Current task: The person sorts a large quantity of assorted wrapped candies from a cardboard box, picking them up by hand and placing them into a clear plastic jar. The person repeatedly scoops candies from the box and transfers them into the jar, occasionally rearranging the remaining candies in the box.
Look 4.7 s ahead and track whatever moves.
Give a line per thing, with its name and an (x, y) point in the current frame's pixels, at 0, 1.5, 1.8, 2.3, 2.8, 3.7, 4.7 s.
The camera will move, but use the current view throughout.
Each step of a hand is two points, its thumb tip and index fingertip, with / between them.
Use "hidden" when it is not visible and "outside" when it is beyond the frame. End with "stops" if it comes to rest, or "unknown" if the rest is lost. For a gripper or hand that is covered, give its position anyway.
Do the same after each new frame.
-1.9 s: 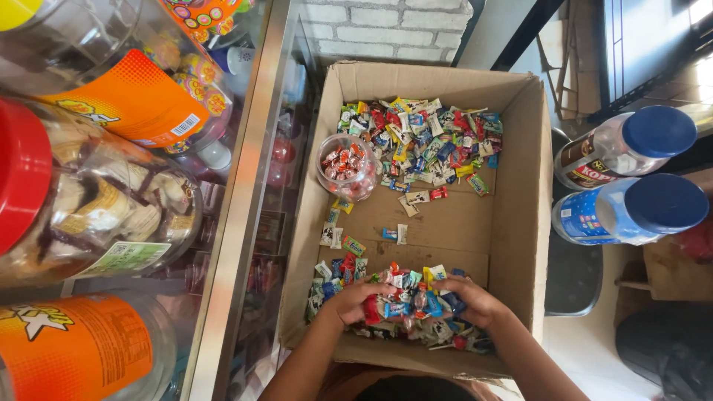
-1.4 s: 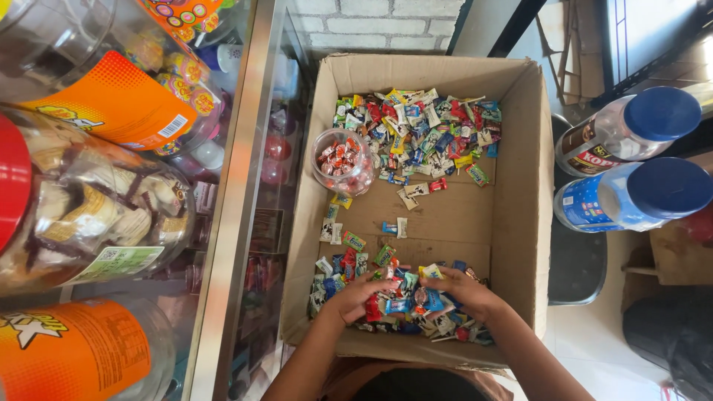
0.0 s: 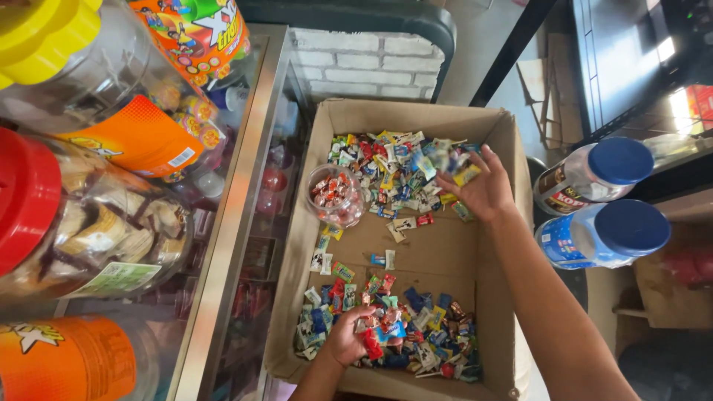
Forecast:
handful of assorted wrapped candies: (381, 330) (375, 334) (367, 340) (358, 342) (357, 316) hidden hidden
red-orange wrapped candy: hidden hidden hidden (377, 305) (354, 229) hidden hidden
left hand: (371, 307)/(391, 303) (372, 299)/(381, 300) (359, 301)/(376, 302) (376, 330)/(382, 326) (367, 320)/(367, 305) (349, 257)/(344, 233) (362, 339)/(335, 312)
right hand: (485, 147)/(465, 151) (373, 329)/(377, 312) (395, 295)/(387, 291) (362, 320)/(370, 300) (350, 231)/(354, 223) (374, 301)/(364, 270) (431, 340)/(455, 321)

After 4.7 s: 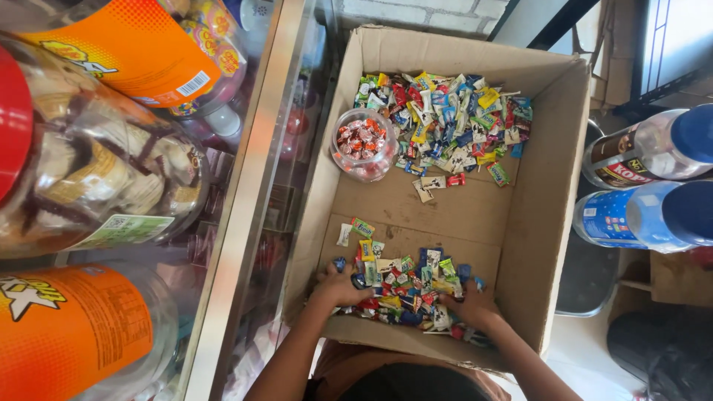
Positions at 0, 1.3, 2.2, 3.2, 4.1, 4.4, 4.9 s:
handful of white, blue and red wrapped candies: hidden (391, 296) (365, 281) (397, 232) (385, 69) (374, 87) hidden
small bunch of red-orange wrapped candies: hidden hidden hidden (434, 275) (448, 305) (442, 301) (396, 173)
left hand: (372, 290)/(345, 261) (396, 290)/(394, 275) (354, 260)/(377, 243) (377, 211)/(404, 204) (357, 35)/(370, 39) outside (290, 126)/(321, 109)
right hand: (441, 298)/(466, 282) (440, 313)/(424, 285) (400, 291)/(398, 273) (437, 262)/(427, 264) (460, 292)/(445, 292) (457, 287)/(441, 286) (400, 181)/(397, 171)

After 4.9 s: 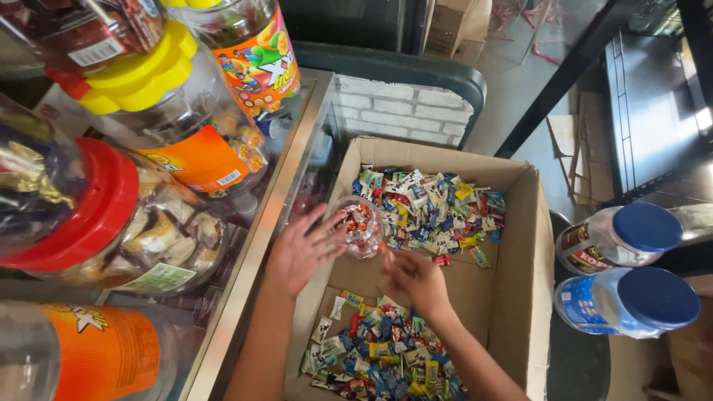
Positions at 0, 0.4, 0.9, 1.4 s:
small bunch of red-orange wrapped candies: (388, 256) (364, 216) hidden hidden
left hand: (300, 219)/(325, 206) (327, 269)/(342, 262) (410, 389)/(410, 337) (389, 355)/(387, 346)
right hand: (390, 263)/(389, 255) (381, 215)/(374, 207) (415, 375)/(429, 340) (433, 383)/(425, 366)

